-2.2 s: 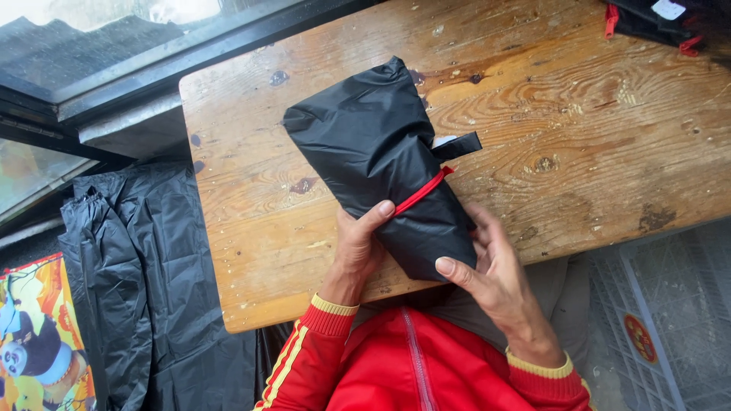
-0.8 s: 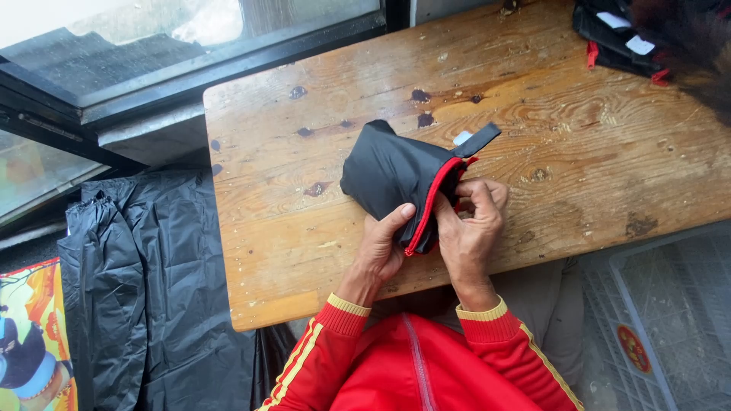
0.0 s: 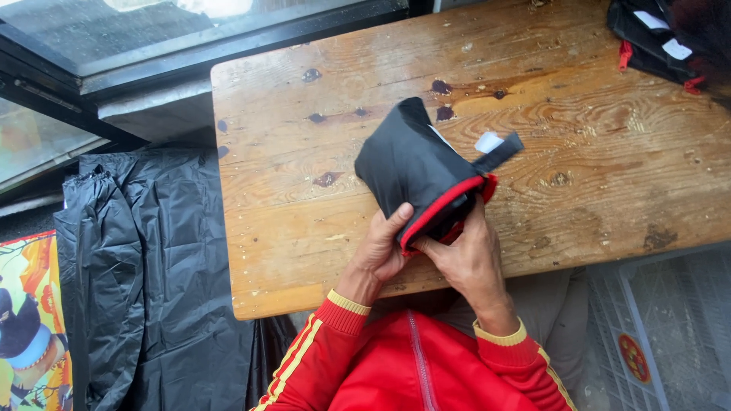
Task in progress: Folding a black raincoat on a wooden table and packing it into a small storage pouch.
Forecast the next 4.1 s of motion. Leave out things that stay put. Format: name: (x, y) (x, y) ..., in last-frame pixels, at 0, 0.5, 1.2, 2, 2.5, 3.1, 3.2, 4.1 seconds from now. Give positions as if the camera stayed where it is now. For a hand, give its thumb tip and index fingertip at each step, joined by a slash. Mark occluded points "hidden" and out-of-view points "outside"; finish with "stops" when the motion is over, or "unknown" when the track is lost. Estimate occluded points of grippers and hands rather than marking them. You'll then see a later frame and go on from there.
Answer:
black pouch with red zipper: (419, 171) (428, 167) (430, 257) (439, 288) (433, 312) (429, 311) (429, 312) (433, 305)
tightly folded black raincoat bundle: (449, 217) (448, 210) (426, 276) (436, 277) hidden hidden hidden hidden
left hand: (412, 199)/(417, 195) (416, 200)/(422, 198) (387, 248)/(428, 271) (417, 322)/(411, 264) (426, 289)/(410, 291) (422, 289)/(399, 250) (425, 293)/(400, 249) (414, 280)/(414, 270)
right hand: (409, 235)/(458, 188) (410, 222)/(459, 196) (457, 279)/(480, 247) (443, 338)/(458, 270) (446, 314)/(449, 287) (448, 318)/(453, 292) (447, 317)/(450, 300) (451, 286)/(458, 273)

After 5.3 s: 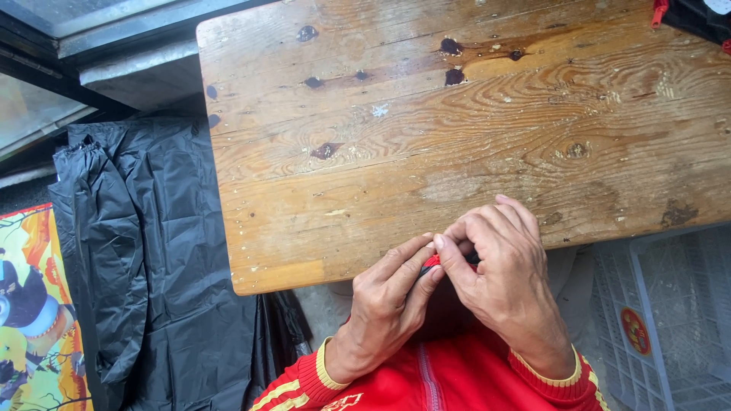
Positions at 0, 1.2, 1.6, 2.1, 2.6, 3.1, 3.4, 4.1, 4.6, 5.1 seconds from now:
black pouch with red zipper: (443, 285) (452, 292) (419, 283) (416, 283) (410, 280) (411, 284) (414, 287) (437, 283) (440, 285) (449, 285)
left hand: (438, 268)/(435, 245) (430, 281)/(418, 277) (359, 256)/(359, 257) (423, 306)/(422, 248) (412, 308)/(404, 237) (419, 315)/(421, 261) (426, 291)/(427, 274) (418, 273)/(430, 261) (426, 277)/(436, 265) (431, 288)/(439, 274)
right hand: (438, 236)/(454, 246) (473, 241)/(484, 254) (452, 314)/(448, 260) (445, 308)/(446, 278) (440, 310)/(449, 263) (439, 296)/(435, 286) (439, 291)/(441, 279) (474, 349)/(491, 352) (477, 293)/(486, 279) (491, 251)/(494, 236)

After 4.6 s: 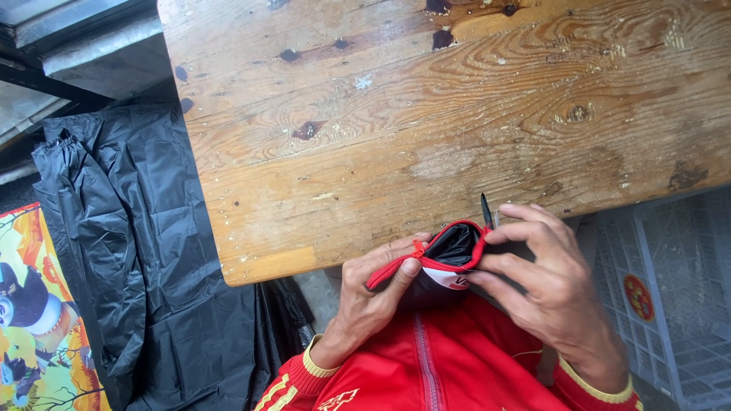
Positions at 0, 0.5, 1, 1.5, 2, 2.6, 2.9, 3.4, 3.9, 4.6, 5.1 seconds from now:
black pouch with red zipper: (432, 267) (440, 267) (437, 277) (439, 267) (427, 268) (426, 261) (430, 266) (425, 268) (435, 263) (422, 177) (411, 171)
left hand: (416, 260)/(427, 246) (422, 272)/(430, 256) (433, 278)/(438, 259) (425, 273)/(431, 256) (408, 267)/(417, 248) (410, 262)/(418, 238) (413, 261)/(421, 241) (415, 261)/(422, 238) (411, 274)/(419, 250) (437, 209)/(429, 177) (391, 182)/(351, 139)
right hand: (471, 274)/(480, 259) (485, 228)/(488, 211) (447, 259)/(439, 239) (433, 295)/(467, 259) (429, 301)/(438, 239) (434, 282)/(427, 246) (424, 285)/(428, 251) (431, 229)/(442, 241) (496, 203)/(510, 215) (468, 135)/(481, 105) (378, 182)/(389, 124)

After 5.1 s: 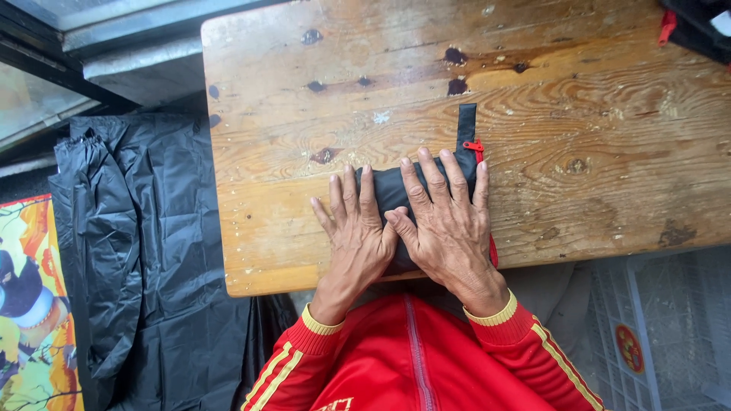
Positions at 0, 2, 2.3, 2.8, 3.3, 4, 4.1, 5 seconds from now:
black pouch with red zipper: (420, 205) (495, 173) (486, 173) (488, 163) (434, 189) (421, 206) (425, 203) (524, 238)
brown feather duster: hidden (583, 178) (565, 104) (557, 78) (599, 86) (474, 181) (495, 96) (466, 122)
left hand: (400, 213)/(367, 170) (450, 212)/(431, 181) (442, 217)/(426, 191) (452, 181)/(404, 116) (399, 229)/(399, 226) (368, 251)/(376, 251) (371, 251)/(376, 255) (471, 306)/(462, 315)
right hand: (389, 213)/(405, 162) (667, 274)/(660, 259) (639, 180)/(641, 171) (573, 171)/(600, 194) (628, 179)/(606, 219) (542, 208)/(553, 204) (545, 155)/(563, 163) (537, 274)/(561, 243)

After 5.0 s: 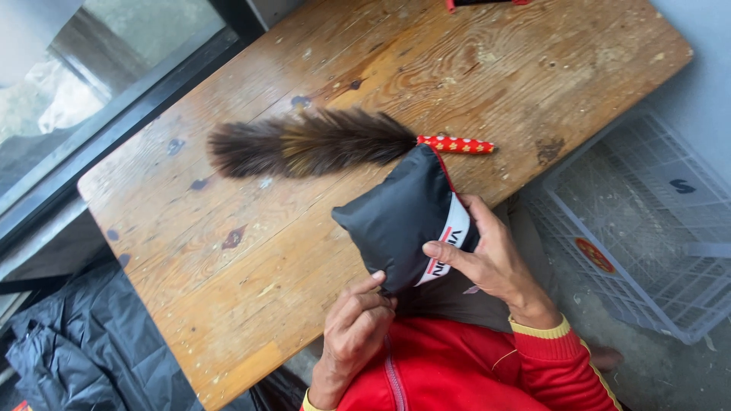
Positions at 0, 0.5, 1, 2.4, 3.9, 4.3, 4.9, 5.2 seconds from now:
black pouch with red zipper: (405, 220) (690, 179) (634, 148) (639, 149) hidden hidden hidden hidden
flat black raincoat: (97, 348) (97, 348) (97, 348) (97, 348) (97, 348) outside outside outside
left hand: (391, 303)/(388, 315) (420, 290)/(414, 301) (429, 259)/(425, 271) (442, 241)/(440, 253) outside outside outside outside
right hand: (429, 246)/(442, 207) (681, 217)/outside (633, 167)/(660, 134) (643, 153)/(679, 166) unknown

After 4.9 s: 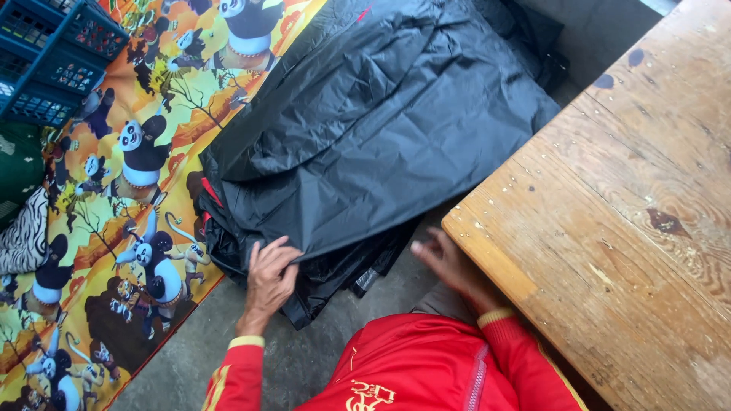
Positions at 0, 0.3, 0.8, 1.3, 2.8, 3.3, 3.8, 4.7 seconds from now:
flat black raincoat: (371, 131) (347, 156) (333, 174) (312, 186) outside outside outside outside
left hand: (293, 264)/(303, 257) (262, 303)/(265, 293) (221, 313)/(221, 309) (178, 291)/(222, 288) (587, 221)/(589, 179) (514, 254)/(522, 189) (526, 265)/(535, 204) (603, 262)/(640, 161)
right hand: (415, 246)/(423, 230) (415, 198)/(429, 193) (407, 185)/(424, 173) (374, 193)/(394, 204) outside outside outside outside

